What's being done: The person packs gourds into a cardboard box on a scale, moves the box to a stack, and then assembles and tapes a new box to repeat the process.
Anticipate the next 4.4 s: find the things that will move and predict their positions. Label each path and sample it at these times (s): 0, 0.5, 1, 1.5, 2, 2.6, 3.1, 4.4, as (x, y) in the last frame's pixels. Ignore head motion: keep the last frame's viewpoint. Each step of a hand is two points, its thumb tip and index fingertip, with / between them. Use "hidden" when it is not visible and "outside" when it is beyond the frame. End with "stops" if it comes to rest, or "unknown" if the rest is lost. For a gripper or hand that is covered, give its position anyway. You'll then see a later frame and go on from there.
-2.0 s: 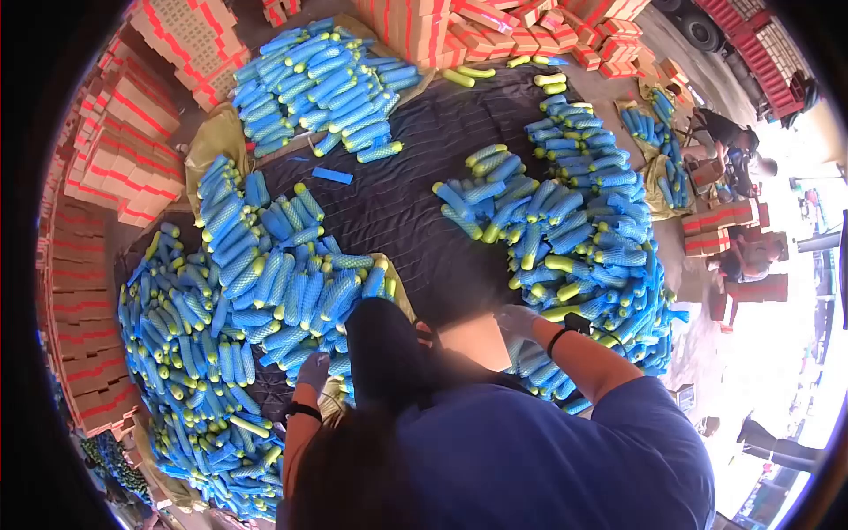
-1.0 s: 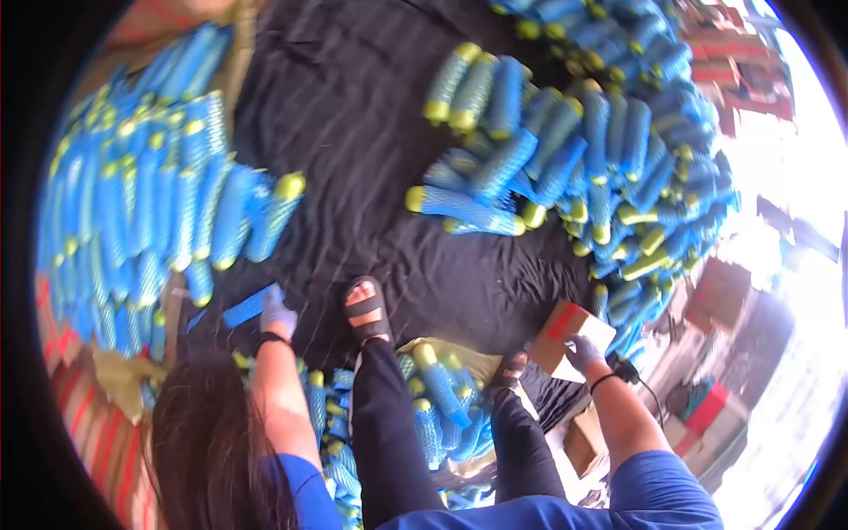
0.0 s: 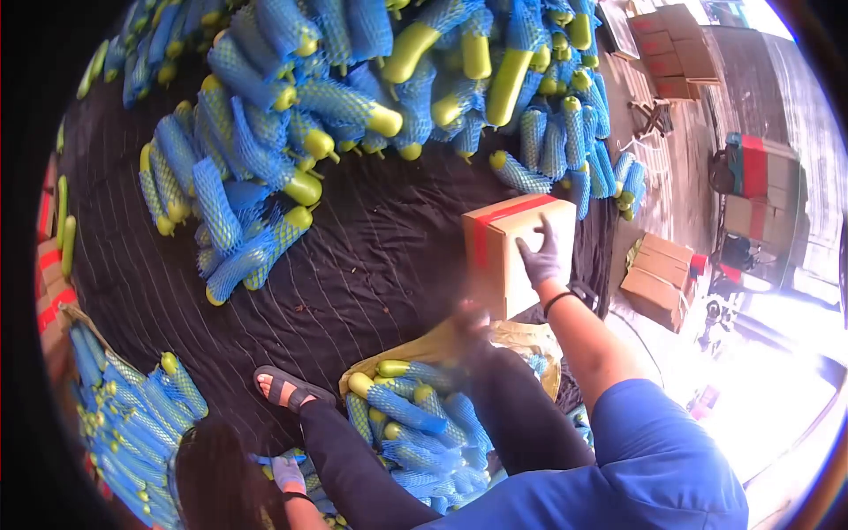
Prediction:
open cardboard box with red tape: (519, 254) (543, 247) (688, 329) (705, 341) (743, 259) (727, 81) (691, 28) (643, 32)
blue foam net sleeve: (272, 468) (344, 455) (596, 345) hidden hidden hidden hidden (680, 26)
left hand: (291, 460)/(288, 462) (319, 448)/(316, 448) (721, 323)/(711, 320) (756, 251)/(739, 235) (783, 175)/(776, 167) (736, 101)/(724, 94) (747, 88)/(743, 92) (698, 29)/(698, 20)
right hand: (526, 243)/(552, 222) (573, 273)/(571, 268) (701, 355)/(698, 346) (717, 355)/(715, 350) (753, 273)/(752, 266) (746, 98)/(742, 93) (714, 42)/(709, 40) (698, 30)/(690, 26)

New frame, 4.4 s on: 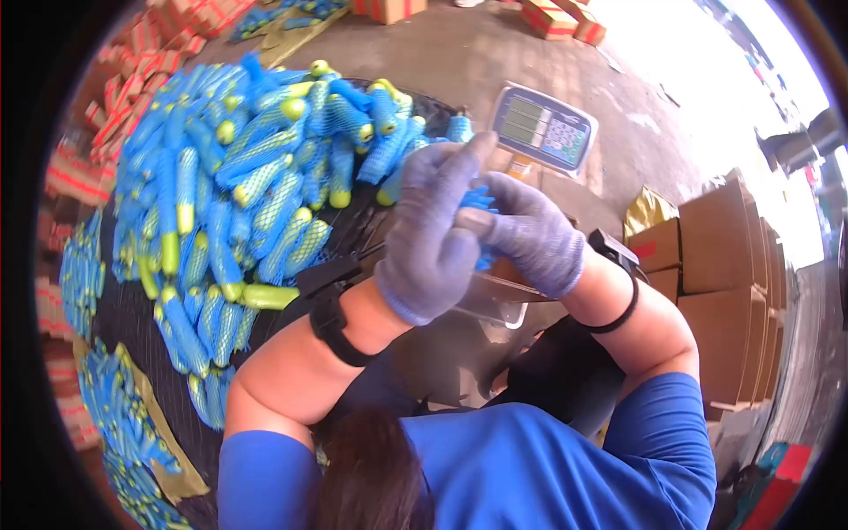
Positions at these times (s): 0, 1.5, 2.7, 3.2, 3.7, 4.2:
blue foam net sleeve: (474, 219) (315, 287) (482, 164) (479, 249) (503, 200) (433, 215)
green gourd: (269, 297) (269, 297) (396, 310) (457, 291) (489, 263) (457, 275)
left hand: (469, 212)/(479, 146) (282, 285)/(292, 278) (427, 366)/(438, 261) (505, 305)/(497, 235) (517, 329)/(497, 225) (449, 306)/(452, 292)
right hand: (467, 217)/(453, 202) (339, 291)/(337, 275) (499, 132)/(493, 119) (500, 351)/(493, 345) (502, 317)/(453, 202) (447, 303)/(468, 206)

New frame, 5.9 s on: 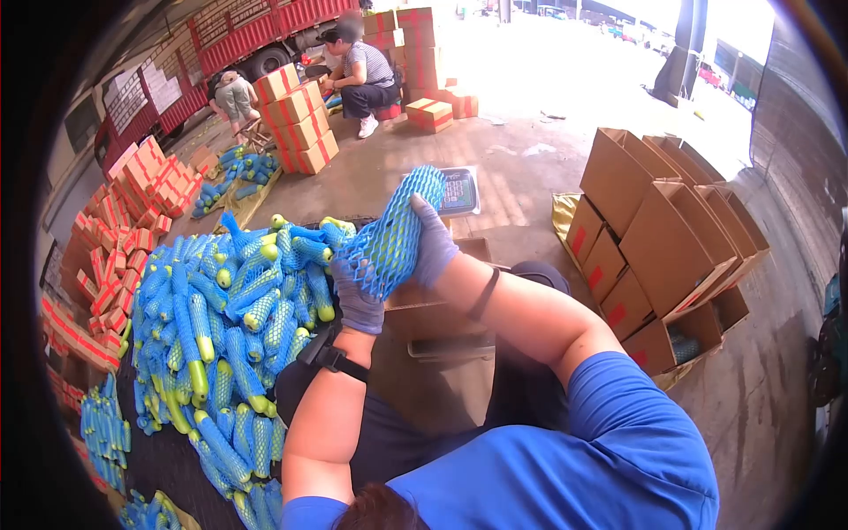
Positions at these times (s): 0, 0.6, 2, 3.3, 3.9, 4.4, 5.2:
blue foam net sleeve: (394, 236) (419, 243) hidden hidden hidden hidden hidden
green gourd: (391, 241) (416, 243) hidden hidden hidden hidden hidden
thick gourd in blue net: hidden (291, 424) (322, 219) (410, 293) (381, 292) hidden hidden
long gourd in blue net: hidden hidden hidden (240, 360) (241, 354) (349, 513) (350, 520)
left hand: (386, 259)/(377, 234) (252, 310)/(259, 301) (348, 260)/(330, 236) (262, 333)/(242, 330) (238, 359)/(252, 350) (352, 505)/(352, 512) (296, 525)/outside
right hand: (417, 193)/(376, 212) (407, 256)/(409, 227) (345, 261)/(334, 223) (422, 287)/(417, 282) (386, 276)/(377, 270) (423, 288)/(410, 285) (441, 271)/(433, 271)

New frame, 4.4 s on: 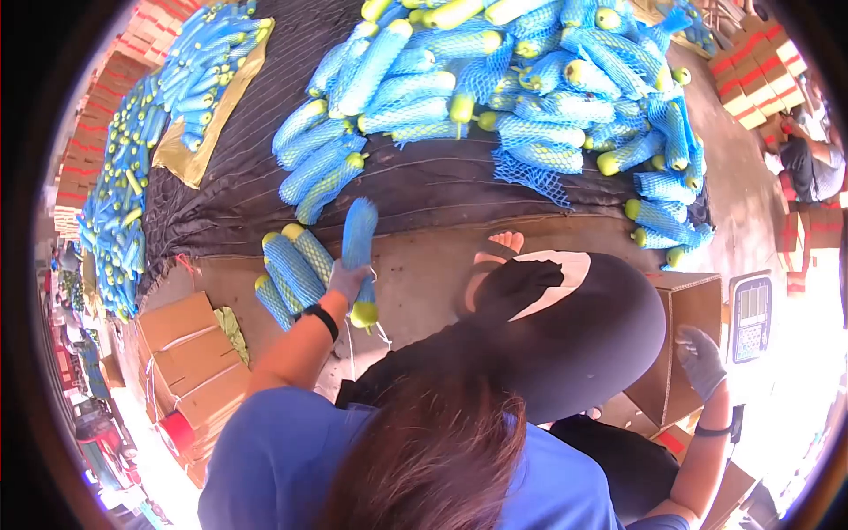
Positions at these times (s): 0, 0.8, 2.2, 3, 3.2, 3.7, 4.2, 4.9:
stemmed gourd in blue net: (330, 188) (331, 183) (335, 176) (334, 188) (337, 192) (349, 176) (505, 134) (685, 360)
left hand: (372, 264)/(361, 261) (313, 192)/(292, 171) (346, 163)/(325, 152) (326, 172)/(312, 167) (325, 174)/(307, 174) (342, 196)/(322, 166) (461, 135)/(488, 90) (682, 291)/(678, 263)
right hand: (681, 352)/(683, 329) (688, 350)/(688, 338) (671, 361)/(687, 350) (668, 350)/(674, 345) (674, 360)/(678, 354) (674, 352)/(680, 346) (711, 316)/(734, 287) (683, 368)/(684, 353)

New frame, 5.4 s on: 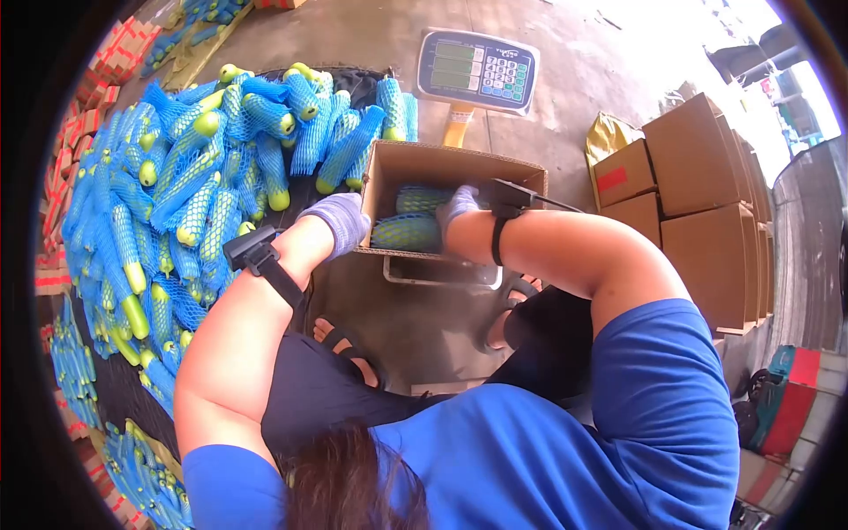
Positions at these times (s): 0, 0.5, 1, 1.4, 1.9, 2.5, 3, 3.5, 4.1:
open cardboard box with red tape: (453, 203) (450, 203) (448, 203) (428, 208) (436, 204) (576, 105) (757, 275) (692, 379) (699, 344)
thick gourd in blue net: (424, 201) (424, 201) (424, 201) (453, 200) (500, 225) hidden hidden (729, 424) (740, 362)
stemmed gourd in blue net: (417, 233) (441, 236) (441, 236) (422, 235) (459, 238) (667, 164) (785, 387) (704, 416) (723, 373)
left hand: (366, 220)/(353, 216) (357, 190)/(333, 213) (367, 181)/(339, 205) (373, 201)/(342, 203) (366, 193)/(337, 188) (401, 39)/(399, 46) (788, 317)/(777, 311) (710, 400)/(697, 391) (708, 392)/(704, 378)
right hand: (470, 250)/(453, 227) (510, 233)/(518, 210) (507, 239)/(515, 225) (472, 250)/(471, 232) (516, 237)/(527, 218) (737, 192)/(730, 175) (805, 390)/(805, 382) (746, 409)/(747, 408) (755, 353)/(756, 351)

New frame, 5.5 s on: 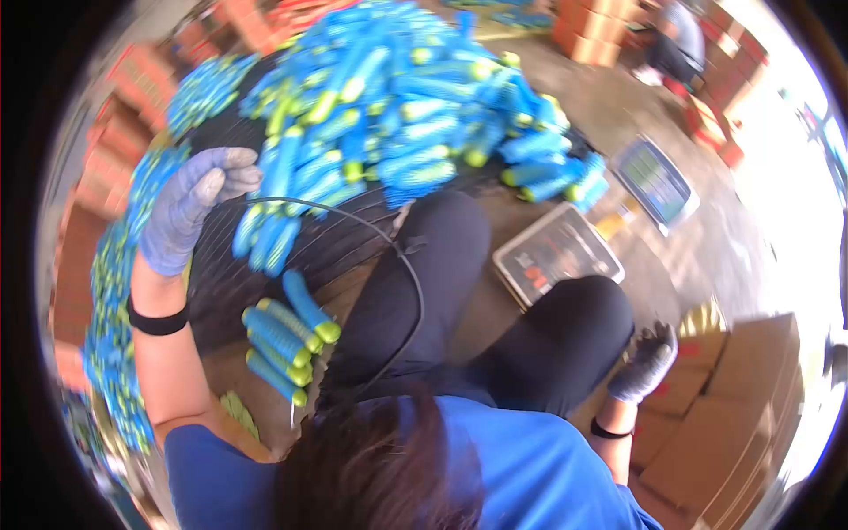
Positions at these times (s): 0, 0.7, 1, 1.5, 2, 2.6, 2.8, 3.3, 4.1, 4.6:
red tape roll with dispenser: hidden (198, 499) (198, 499) (198, 499) (198, 499) (202, 480) (200, 480) (204, 478) (268, 464) (297, 439)
left hand: (216, 177)/(247, 163) (205, 462)/(197, 467) (213, 467)/(196, 474) (194, 453)/(196, 467) (199, 452)/(196, 467) (224, 450)/(209, 450) (221, 457)/(216, 462) (194, 484)/(206, 484) (268, 474)/(268, 463) (297, 449)/(300, 445)
right hand: (666, 350)/(663, 327) (514, 174)/(510, 161) (507, 169)/(503, 160) (512, 103)/(494, 92) (413, 133)/(402, 125) (372, 114)/(368, 112) (344, 146)/(341, 143) (302, 191)/(309, 182) (313, 216)/(321, 213) (335, 214)/(347, 211)

